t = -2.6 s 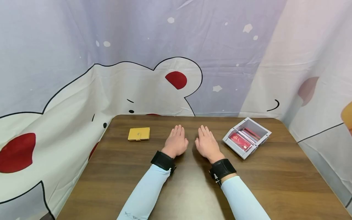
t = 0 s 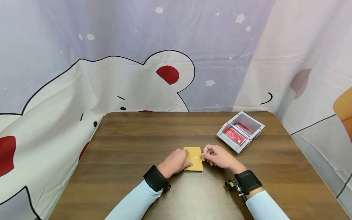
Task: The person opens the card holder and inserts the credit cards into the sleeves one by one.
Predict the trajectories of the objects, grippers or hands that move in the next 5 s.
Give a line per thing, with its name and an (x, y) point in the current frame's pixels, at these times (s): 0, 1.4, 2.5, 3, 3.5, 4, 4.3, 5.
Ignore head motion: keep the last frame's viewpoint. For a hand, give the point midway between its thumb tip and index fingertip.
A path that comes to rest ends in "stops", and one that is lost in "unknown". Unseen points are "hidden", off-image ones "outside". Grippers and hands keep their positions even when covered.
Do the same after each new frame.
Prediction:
yellow card holder: (193, 159) (191, 159) (187, 158) (187, 158) (187, 158) (186, 158) (185, 158) (183, 157)
left hand: (191, 161) (187, 159) (198, 161) (196, 160) (194, 160) (181, 159) (177, 162) (177, 163)
right hand: (205, 158) (209, 161) (208, 161) (208, 161) (208, 160) (208, 161) (208, 161) (227, 135)

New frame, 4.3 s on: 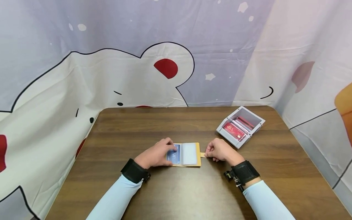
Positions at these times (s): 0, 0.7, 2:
right hand: (208, 157) (227, 131) (239, 124)

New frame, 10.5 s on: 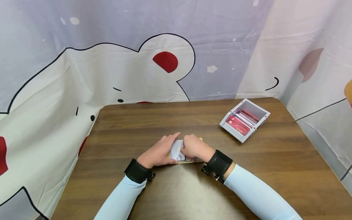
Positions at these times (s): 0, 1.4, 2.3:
red VIP card: (239, 126) (238, 125) (219, 126)
right hand: (186, 154) (240, 123) (221, 124)

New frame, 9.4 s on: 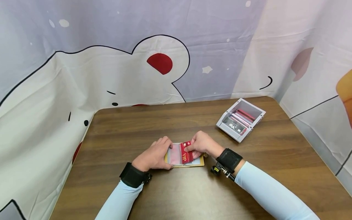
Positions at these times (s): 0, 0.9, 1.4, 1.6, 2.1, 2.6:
red VIP card: (186, 152) (177, 154) stops
right hand: (189, 151) (183, 152) (185, 148) (202, 131) (236, 124) (240, 118)

